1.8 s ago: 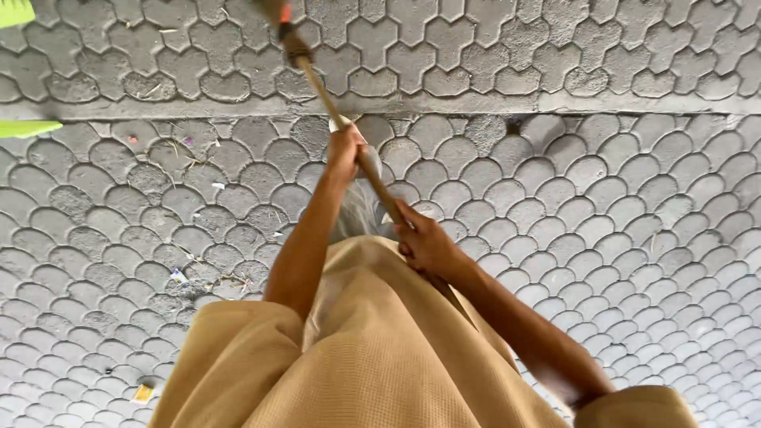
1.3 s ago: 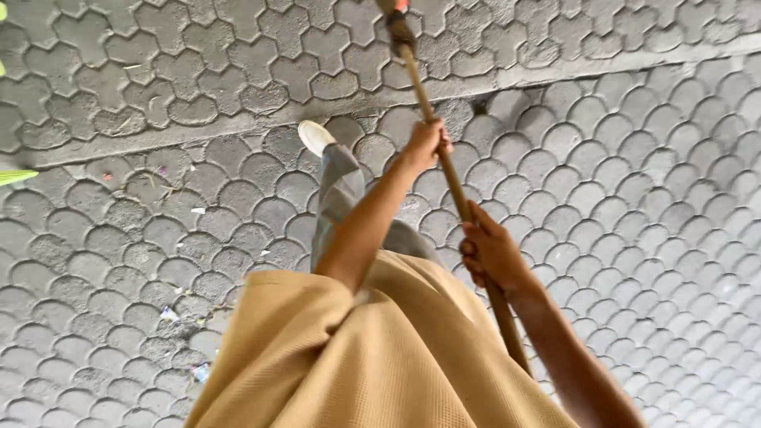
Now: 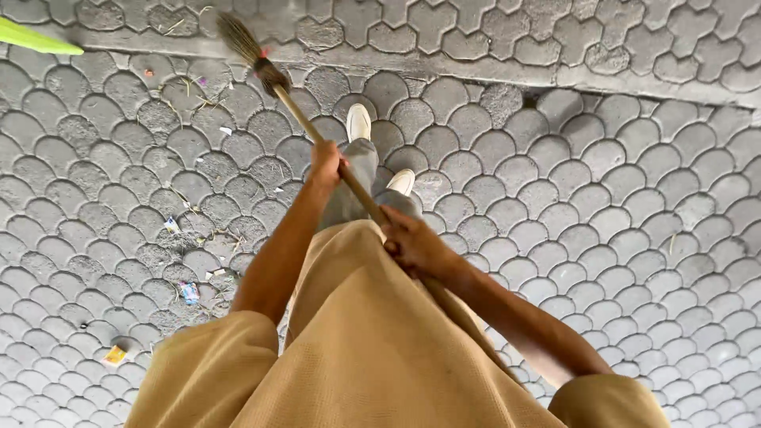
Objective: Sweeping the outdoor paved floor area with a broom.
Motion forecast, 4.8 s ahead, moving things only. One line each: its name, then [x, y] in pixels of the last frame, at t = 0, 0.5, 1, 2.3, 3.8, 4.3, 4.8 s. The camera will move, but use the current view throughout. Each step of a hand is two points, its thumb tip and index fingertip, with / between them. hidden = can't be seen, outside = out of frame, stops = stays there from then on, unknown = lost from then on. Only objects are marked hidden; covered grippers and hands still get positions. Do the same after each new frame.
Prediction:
wooden-handled stick broom: [331, 157] [443, 88] [259, 27] outside outside outside outside
left hand: [338, 146]/[342, 147] [449, 51]/[450, 64] [303, 44]/[305, 55] outside outside outside outside
right hand: [384, 233]/[380, 208] [438, 138]/[446, 114] [287, 103]/[288, 73] outside outside outside outside

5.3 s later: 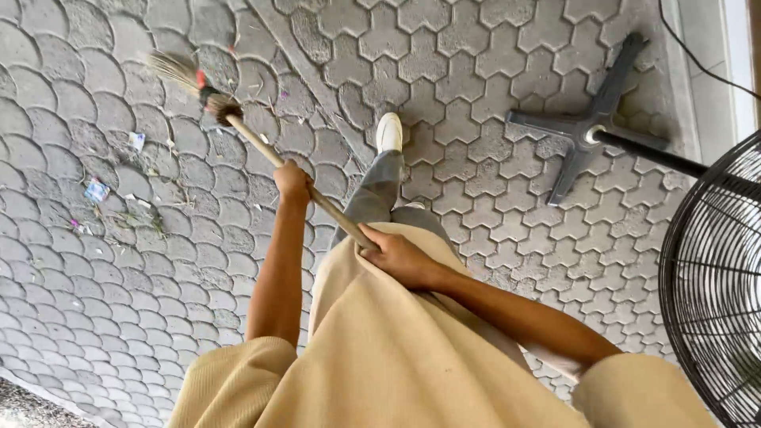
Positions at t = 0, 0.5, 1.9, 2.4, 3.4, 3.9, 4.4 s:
wooden-handled stick broom: [291, 176] [456, 185] [315, 255] [342, 222] [230, 214] [392, 270] [308, 286]
left hand: [294, 164]/[302, 165] [461, 168]/[460, 176] [323, 224]/[331, 229] [359, 196]/[358, 202] [249, 187]/[255, 192] [417, 229]/[419, 233] [325, 249]/[327, 253]
right hand: [365, 256]/[357, 226] [468, 331]/[478, 286] [360, 364]/[359, 336] [353, 322]/[362, 295] [259, 314]/[262, 283] [356, 390]/[374, 358] [322, 403]/[326, 371]

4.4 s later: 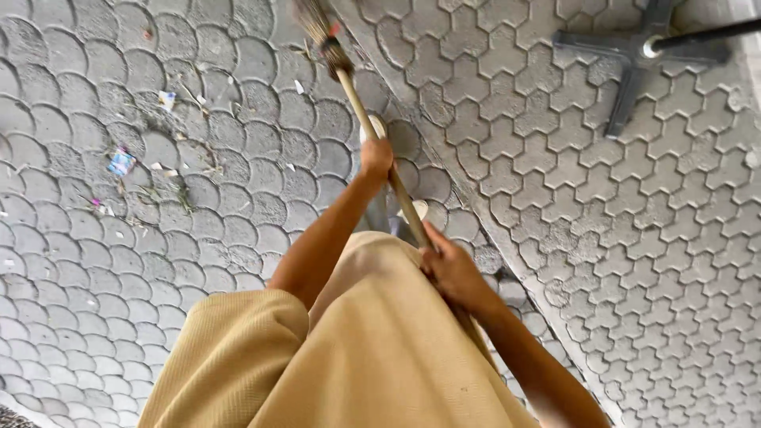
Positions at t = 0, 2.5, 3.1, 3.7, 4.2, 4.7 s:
wooden-handled stick broom: [379, 152] [384, 243] [478, 154] [294, 77] [372, 30] outside
left hand: [384, 142]/[387, 148] [389, 222]/[390, 230] [488, 120]/[491, 138] [330, 102]/[320, 98] [392, 27]/[395, 38] outside
right hand: [425, 254]/[423, 220] [426, 357]/[424, 325] [479, 263]/[496, 228] [322, 126]/[324, 102] [396, 68]/[404, 62] outside

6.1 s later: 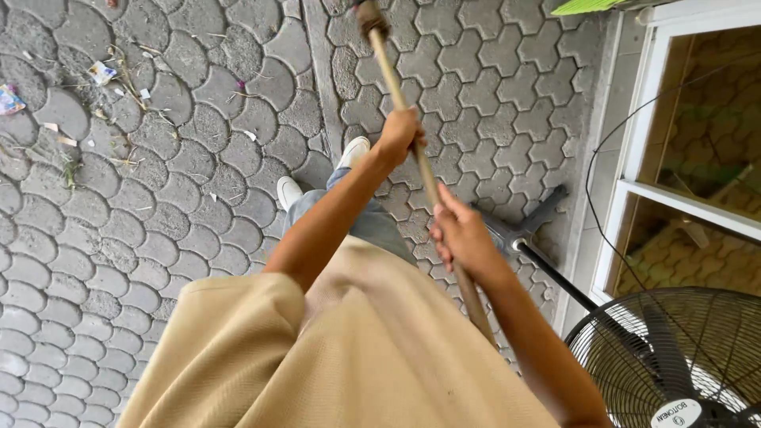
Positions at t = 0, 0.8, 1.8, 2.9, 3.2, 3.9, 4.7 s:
wooden-handled stick broom: [415, 143] [432, 173] [288, 279] [334, 279] [377, 283] [397, 256] [257, 176]
left hand: [410, 109]/[412, 119] [429, 141]/[434, 152] [304, 251]/[307, 258] [351, 246]/[351, 256] [386, 258]/[385, 264] [412, 222]/[412, 225] [253, 142]/[269, 146]
right hand: [438, 211]/[437, 184] [434, 238]/[439, 212] [301, 362]/[304, 339] [334, 378]/[347, 350] [365, 369]/[376, 346] [387, 340]/[401, 313] [343, 226]/[359, 233]

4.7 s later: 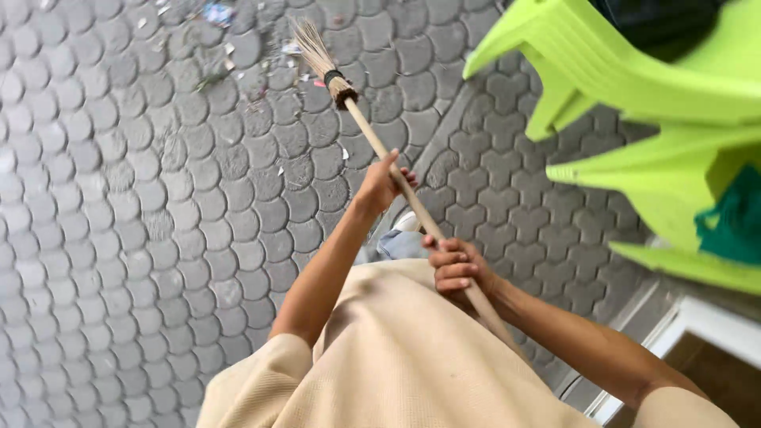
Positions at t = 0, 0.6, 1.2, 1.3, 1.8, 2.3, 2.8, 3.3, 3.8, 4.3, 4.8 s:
wooden-handled stick broom: [392, 170] [368, 259] [478, 268] [519, 211] [480, 234] [510, 163] [428, 275] [449, 190] [418, 205] [393, 203] [434, 112]
left hand: [394, 152]/[394, 163] [358, 229]/[363, 234] [486, 252]/[485, 255] [517, 198]/[510, 201] [452, 221]/[456, 224] [498, 160]/[494, 163] [421, 263]/[421, 270] [447, 174]/[442, 178] [416, 199]/[412, 208] [386, 197]/[388, 202] [427, 102]/[422, 112]
right hand: [443, 237]/[452, 248] [416, 296]/[413, 299] [508, 287]/[509, 288] [543, 235]/[541, 235] [532, 244]/[509, 238] [538, 187]/[526, 176] [454, 279]/[439, 271] [466, 226]/[458, 200] [440, 212]/[434, 211] [418, 209]/[408, 201] [442, 122]/[435, 117]

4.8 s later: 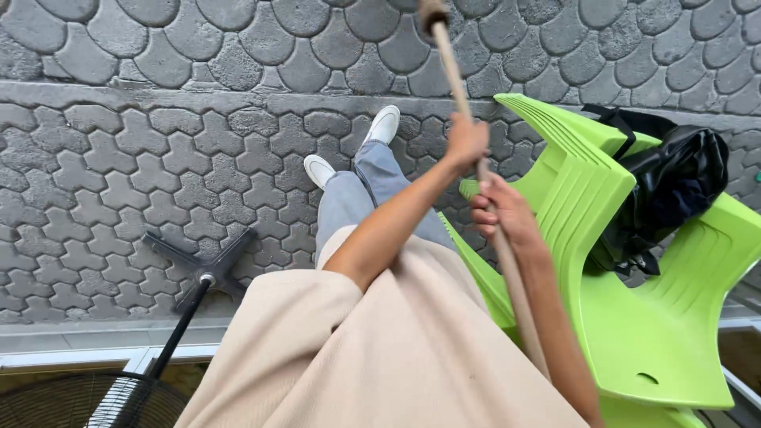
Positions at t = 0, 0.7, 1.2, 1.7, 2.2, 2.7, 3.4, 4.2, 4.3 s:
wooden-handled stick broom: [476, 152] [278, 116] [348, 95] [273, 84] [254, 24] [412, 24] outside outside outside
left hand: [478, 128]/[463, 122] [286, 93]/[289, 100] [363, 75]/[372, 92] [296, 89]/[293, 89] [278, 23]/[287, 38] [423, 32]/[414, 35] outside outside outside
right hand: [478, 187]/[477, 170] [294, 135]/[291, 119] [319, 127]/[346, 100] [270, 96]/[259, 97] [251, 76]/[265, 48] [404, 43]/[407, 32] outside outside outside

